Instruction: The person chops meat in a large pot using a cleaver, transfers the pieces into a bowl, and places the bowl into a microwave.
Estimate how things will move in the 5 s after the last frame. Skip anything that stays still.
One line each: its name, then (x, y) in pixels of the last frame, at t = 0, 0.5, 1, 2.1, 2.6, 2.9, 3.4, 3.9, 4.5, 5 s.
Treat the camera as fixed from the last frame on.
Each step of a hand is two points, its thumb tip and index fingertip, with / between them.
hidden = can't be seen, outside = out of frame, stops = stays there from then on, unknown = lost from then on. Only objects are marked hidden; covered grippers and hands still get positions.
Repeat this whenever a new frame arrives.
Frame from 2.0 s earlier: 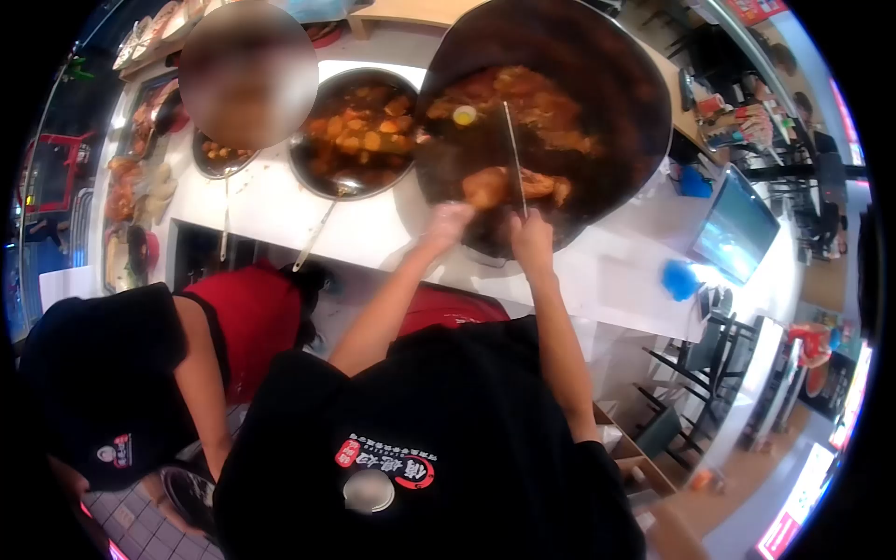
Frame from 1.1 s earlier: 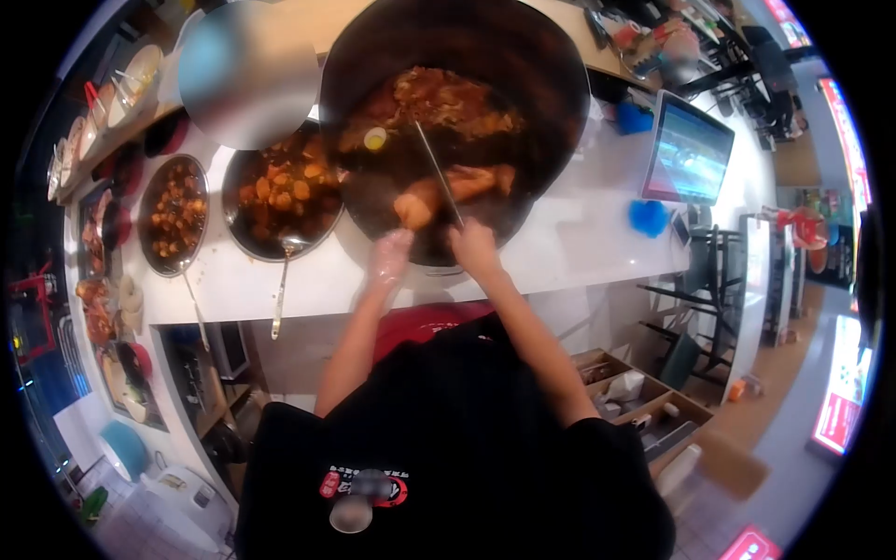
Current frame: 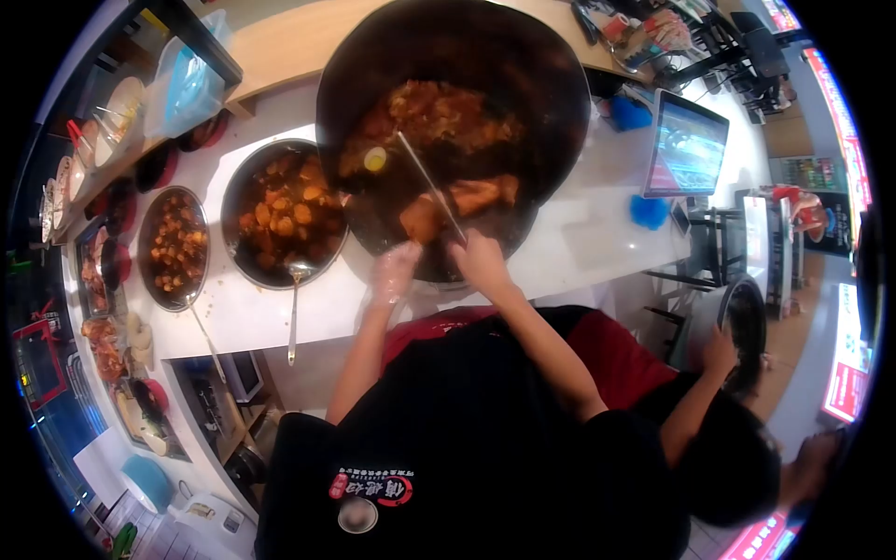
steel cleaver: (430, 183) (430, 185) (423, 182) (438, 189) (475, 127) (436, 197) (430, 191) (437, 197) (423, 205) (447, 147)
left hand: (417, 247)/(415, 248) (412, 249)/(417, 252) (407, 248)/(412, 251) (411, 250)/(411, 248) (409, 250)/(413, 247) (408, 250)/(412, 250) (411, 259)/(416, 254) (399, 249)/(403, 251) (401, 253)/(406, 253) (401, 257)/(405, 247)
right hand: (454, 242)/(463, 244) (449, 246)/(458, 250) (438, 246)/(450, 245) (447, 246)/(455, 248) (450, 242)/(457, 244) (442, 252)/(452, 255) (441, 244)/(447, 248) (446, 264)/(453, 266) (437, 264)/(448, 265) (440, 244)/(450, 245)

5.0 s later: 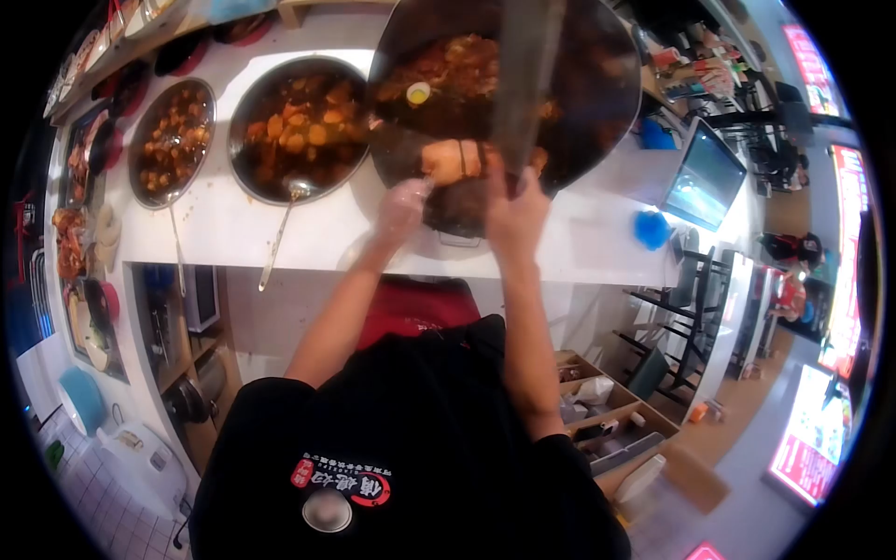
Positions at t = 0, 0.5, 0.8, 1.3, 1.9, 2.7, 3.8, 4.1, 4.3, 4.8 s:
steel cleaver: (525, 81) (451, 149) (462, 150) (453, 149) (445, 153) (461, 158) (609, 191) (613, 181) (603, 178) (572, 180)
braised pork trotter: (482, 158) (488, 159) (486, 159) (489, 160) (484, 159) (512, 158) (559, 138) (560, 146) stops
thick cut pork chunk: hidden hidden hidden hidden hidden (472, 158) (472, 158) (475, 158) (476, 158) (501, 175)
left hand: (417, 196)/(424, 187) (421, 187)/(422, 188) (419, 196)/(424, 191) (424, 187)/(424, 197) (420, 186)/(424, 191) (395, 136)/(396, 140) (565, 155)/(540, 144) (546, 151)/(524, 139) (520, 176)/(494, 137) (512, 193)/(504, 138)
right hand: (489, 170)/(495, 177) (450, 210)/(454, 215) (454, 211)/(457, 219) (454, 211)/(462, 215) (455, 212)/(460, 218) (460, 218)/(465, 223) (618, 253)/(615, 263) (624, 241)/(624, 252) (618, 239)/(619, 251) (580, 240)/(579, 249)

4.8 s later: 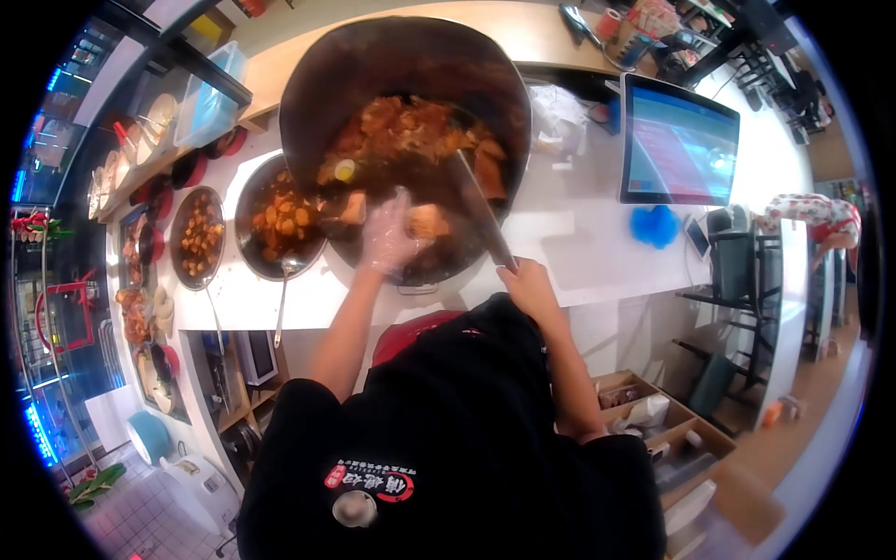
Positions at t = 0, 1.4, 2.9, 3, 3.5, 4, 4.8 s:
steel cleaver: (480, 207) (434, 209) (417, 200) (418, 199) (422, 202) (478, 199) (463, 193)
thick cut pork chunk: (427, 221) (416, 220) (410, 222) (410, 222) (407, 231) (442, 206) (432, 187)
left hand: (426, 239)/(402, 190) (407, 228)/(394, 218) (396, 246)/(387, 224) (414, 253)/(391, 221) (428, 264)/(394, 223) (453, 210)/(422, 173) (339, 219)/(328, 217)
right hand: (502, 268)/(511, 276) (449, 265)/(457, 268) (427, 257)/(437, 261) (429, 249)/(438, 254) (433, 255)/(441, 260) (488, 269)/(499, 276) (473, 264)/(485, 280)

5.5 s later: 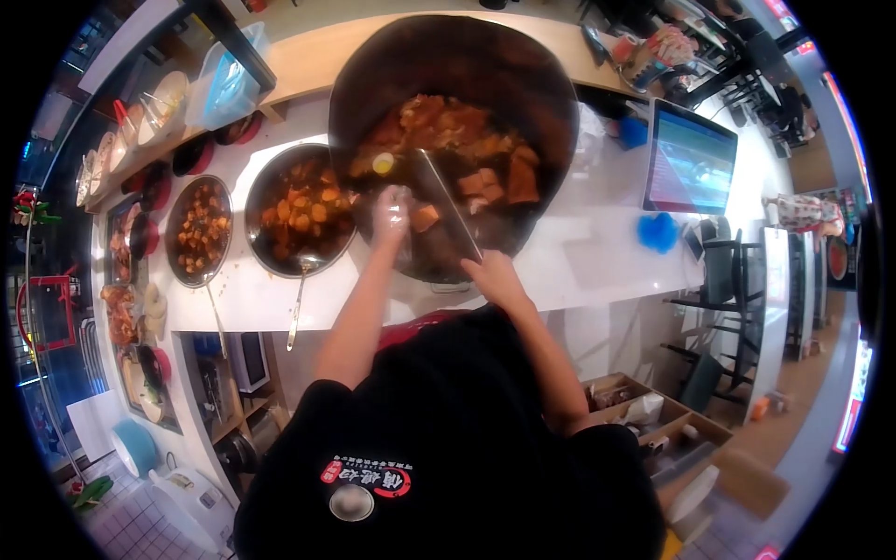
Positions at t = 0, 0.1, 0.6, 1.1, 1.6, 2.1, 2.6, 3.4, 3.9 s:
steel cleaver: (448, 203) (445, 201) (442, 207) (443, 184) (444, 215) (441, 202) (442, 198) (425, 215) (445, 205)
left hand: (398, 192)/(399, 191) (404, 189)/(407, 186) (408, 203)/(401, 204) (410, 207)/(411, 212) (417, 213)/(413, 215) (411, 217)/(407, 219) (411, 217)/(409, 220) (411, 226)/(407, 227) (397, 196)/(407, 202)
right hand: (466, 260)/(476, 268) (460, 258)/(470, 265) (455, 263)/(461, 269) (456, 249)/(463, 255) (460, 270)/(467, 273) (456, 258)/(461, 263) (457, 255)/(462, 263) (444, 266)/(450, 269) (458, 265)/(465, 269)

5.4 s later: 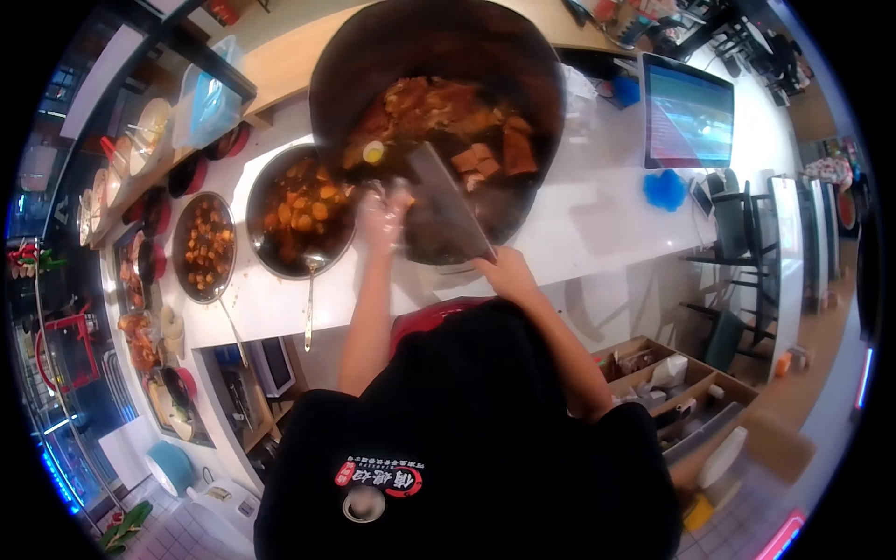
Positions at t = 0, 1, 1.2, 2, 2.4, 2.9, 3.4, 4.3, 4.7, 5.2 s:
steel cleaver: (451, 200) (564, 192) (556, 187) (533, 201) (522, 204) (449, 202) (440, 209) (480, 186) (468, 199) (485, 214)
bone-in pork end piece: (400, 199) hidden hidden (438, 191) (440, 186) (420, 217) (419, 219) (437, 202) (431, 194) (445, 203)
left hand: (403, 188)/(392, 190) (483, 169)/(472, 154) (479, 162)/(468, 153) (428, 191)/(422, 186) (443, 193)/(428, 197) (426, 207)/(418, 215) (420, 215)/(416, 218) (441, 208)/(437, 195) (431, 204)/(421, 191) (436, 198)/(441, 194)
right hand: (476, 260)/(484, 264) (566, 256)/(569, 273) (564, 252)/(569, 262) (546, 268)/(551, 274) (534, 268)/(539, 274) (477, 255)/(487, 259) (468, 258)/(476, 262) (502, 239)/(511, 244) (492, 249)/(501, 252) (508, 272)/(517, 276)

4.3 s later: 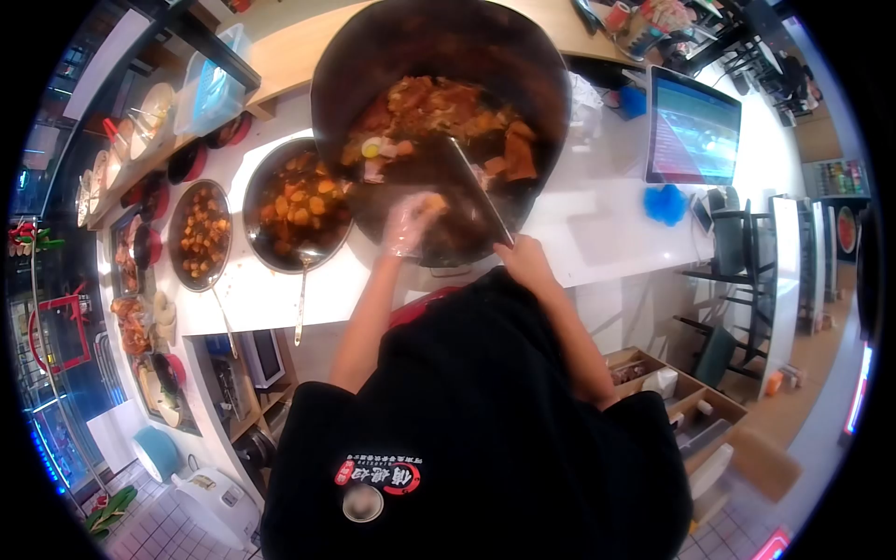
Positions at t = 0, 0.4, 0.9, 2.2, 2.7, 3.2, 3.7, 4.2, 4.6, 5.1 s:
steel cleaver: (479, 190) (465, 203) (482, 219) (453, 183) (450, 180) (449, 181) (448, 190) (465, 161) (569, 197) (602, 200)
left hand: (438, 210)/(435, 197) (428, 205)/(419, 192) (433, 200)/(439, 196) (435, 208)/(442, 214) (419, 201)/(428, 205) (407, 198)/(416, 198) (442, 218)/(439, 186) (459, 211)/(432, 184) (466, 199)/(460, 169) (506, 170)/(498, 152)
right hand: (498, 245)/(507, 251) (487, 255)/(496, 258) (502, 278)/(511, 283) (462, 241)/(470, 247) (459, 234)/(467, 241) (456, 232)/(463, 239) (459, 247)/(464, 251) (479, 226)/(485, 231) (575, 268)/(581, 279) (612, 263)/(616, 275)

